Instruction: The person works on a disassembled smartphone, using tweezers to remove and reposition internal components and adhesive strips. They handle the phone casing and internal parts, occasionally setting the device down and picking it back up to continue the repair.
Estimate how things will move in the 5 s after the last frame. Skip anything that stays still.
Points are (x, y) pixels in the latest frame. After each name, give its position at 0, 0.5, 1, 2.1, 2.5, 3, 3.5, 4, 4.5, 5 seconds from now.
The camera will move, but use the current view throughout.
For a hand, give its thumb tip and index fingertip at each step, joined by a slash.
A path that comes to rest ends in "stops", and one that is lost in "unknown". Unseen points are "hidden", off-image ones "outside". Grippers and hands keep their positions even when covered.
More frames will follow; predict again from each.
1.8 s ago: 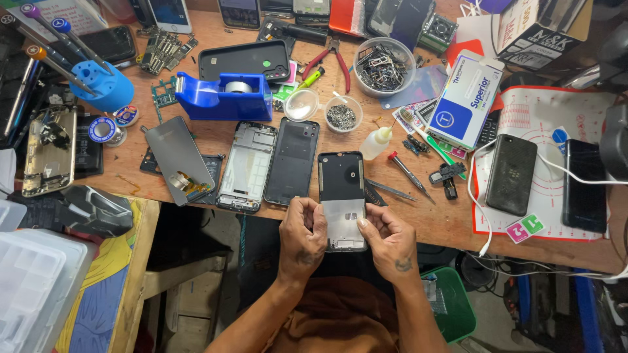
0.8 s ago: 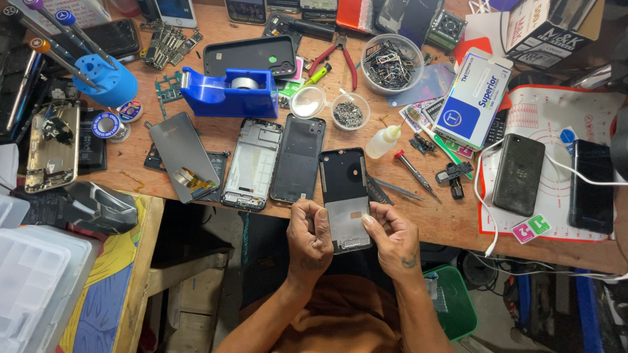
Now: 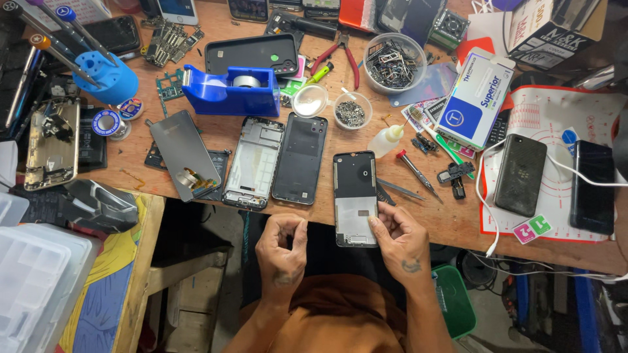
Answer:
black and silver phone midframe: (355, 198) (335, 185) (328, 178) stops
black phone back cover: (300, 159) (300, 159) (296, 159) (312, 160) (314, 158) (323, 159) (328, 150) (317, 156) (333, 151) (341, 152)
left hand: (306, 222)/(302, 223) (299, 223)/(301, 223) (288, 223)/(291, 221) (285, 200)/(306, 187) (302, 200)/(305, 192) (299, 197)/(311, 182) (297, 191)/(306, 191) (308, 191)/(304, 201) (310, 193)/(301, 201) (319, 195)/(308, 204)
right hand: (371, 220)/(373, 203) (355, 204)/(367, 189) (302, 209)/(301, 198) (322, 217)/(319, 211) (324, 216)/(321, 208) (316, 199)/(327, 169) (322, 195)/(336, 168) (319, 202)/(332, 178) (329, 197)/(346, 171) (332, 197)/(348, 172)

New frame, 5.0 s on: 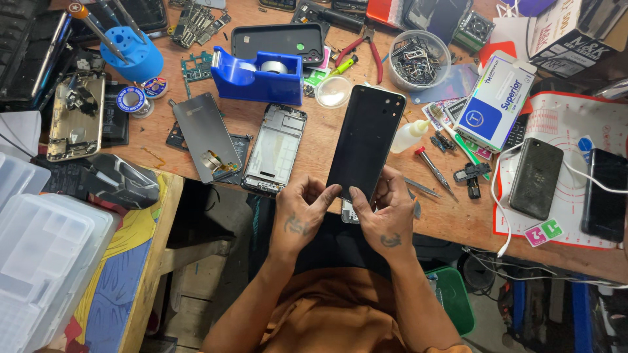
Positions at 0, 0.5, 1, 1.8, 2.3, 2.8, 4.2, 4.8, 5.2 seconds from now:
black phone back cover: (366, 144) (350, 150) (354, 148) (350, 150) (349, 147) (353, 147) (369, 147) (359, 147) (363, 145)
left hand: (338, 187)/(325, 195) (332, 185)/(327, 196) (332, 186)/(320, 197) (311, 195)/(308, 206) (305, 200)/(307, 217) (325, 210)/(321, 203) (301, 201)/(306, 215) (321, 190)/(321, 208) (347, 216)/(345, 194)
right hand: (353, 189)/(370, 165) (343, 196)/(364, 174) (346, 197)/(367, 173) (341, 195)/(365, 170) (342, 192)/(364, 169) (347, 194)/(364, 169) (353, 196)/(379, 177) (357, 190)/(369, 170) (358, 190)/(369, 179)

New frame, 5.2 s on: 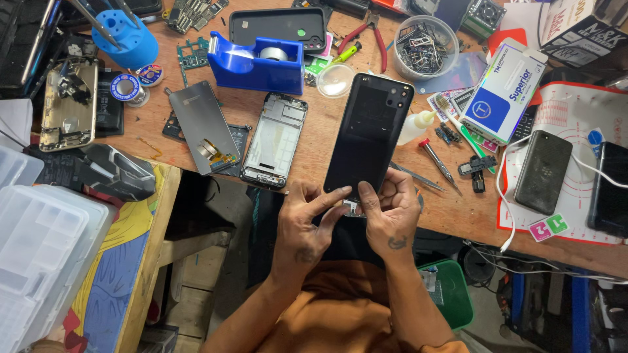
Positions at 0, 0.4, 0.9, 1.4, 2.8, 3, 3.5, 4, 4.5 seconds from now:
black phone back cover: (368, 137) (353, 142) (354, 146) (339, 161) (331, 188) (330, 193) (328, 168) (284, 145) (208, 120)
left hand: (350, 210)/(348, 188) (342, 208)/(341, 201) (333, 207)/(315, 222) (320, 172)/(311, 175) (323, 207)/(345, 181) (326, 215)/(343, 177) (317, 192)/(325, 180) (264, 195)/(287, 201) (282, 227)/(290, 215)
right hand: (362, 184)/(373, 173) (355, 187)/(368, 175) (363, 184)/(368, 169) (354, 198)/(358, 182) (353, 210)/(336, 211) (350, 212)/(338, 217) (352, 203)/(352, 191) (315, 185)/(313, 167) (237, 141)/(237, 129)

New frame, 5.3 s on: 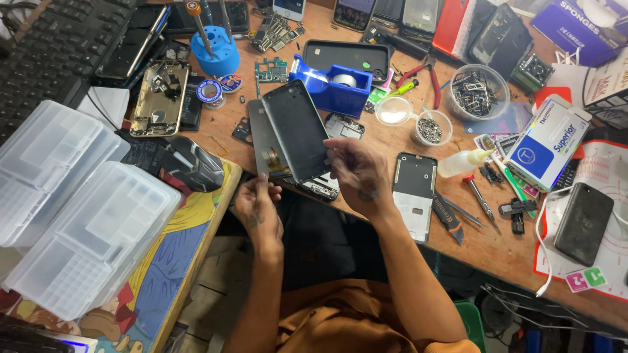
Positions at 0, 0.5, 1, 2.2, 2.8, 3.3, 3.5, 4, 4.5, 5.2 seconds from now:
black phone back cover: (297, 130) (313, 149) (334, 144) stops
phone display panel with flex cable: (267, 142) (248, 148) (322, 170) (381, 190) (399, 187) (398, 190) (405, 187) (393, 196) (417, 205) hidden
left hand: (262, 173)/(266, 179) (248, 199)/(245, 204) (301, 228)/(297, 230) (366, 229)/(367, 220) (362, 220)/(358, 210) (368, 220)/(370, 213) (361, 208)/(360, 203) (349, 215)/(363, 201) (345, 238)/(354, 214) (364, 223)/(363, 213)
right hand: (331, 152)/(326, 144) (344, 172)/(340, 162) (348, 207)/(338, 192) (391, 229)/(392, 191) (410, 205)/(413, 187) (411, 196)/(416, 184) (419, 187)/(421, 178) (409, 194)/(409, 189) (354, 246)/(348, 233) (405, 215)/(413, 202)

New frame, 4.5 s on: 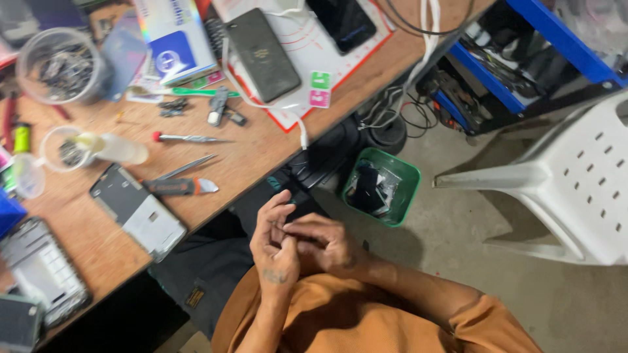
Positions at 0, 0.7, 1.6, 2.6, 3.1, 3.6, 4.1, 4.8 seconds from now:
black and silver phone midframe: (138, 213) (138, 213) (322, 171) (347, 171) stops
metal tweezers: (185, 168) (185, 168) (405, 165) (410, 239) (403, 246) (398, 245) (393, 245) (397, 241)
left hand: (287, 238)/(293, 210) (310, 216)/(308, 204) (326, 214)/(315, 206) (374, 219)/(366, 190) (373, 219)/(365, 196) (371, 217)/(365, 198) stops
right hand: (297, 247)/(291, 231) (354, 204)/(362, 186) (412, 168)/(411, 156) (395, 227)/(411, 230) (391, 230)/(406, 239) (388, 227)/(399, 239) (382, 225)/(393, 238) (383, 225)/(398, 235)

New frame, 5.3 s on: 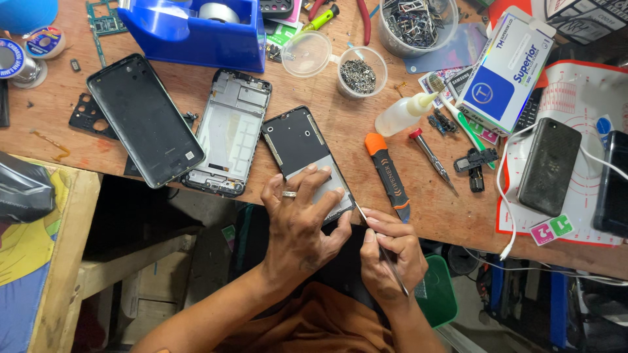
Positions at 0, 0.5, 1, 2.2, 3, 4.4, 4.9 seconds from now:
metal tweezers: (382, 249) (375, 247) (380, 243) (379, 243) (385, 236) (379, 245) (383, 252)
left hand: (347, 216)/(340, 197) (345, 217)/(340, 195) (344, 219)/(339, 197) (346, 215)/(340, 195) (347, 213)/(338, 198) (343, 206)/(337, 183) (344, 207)/(337, 184)

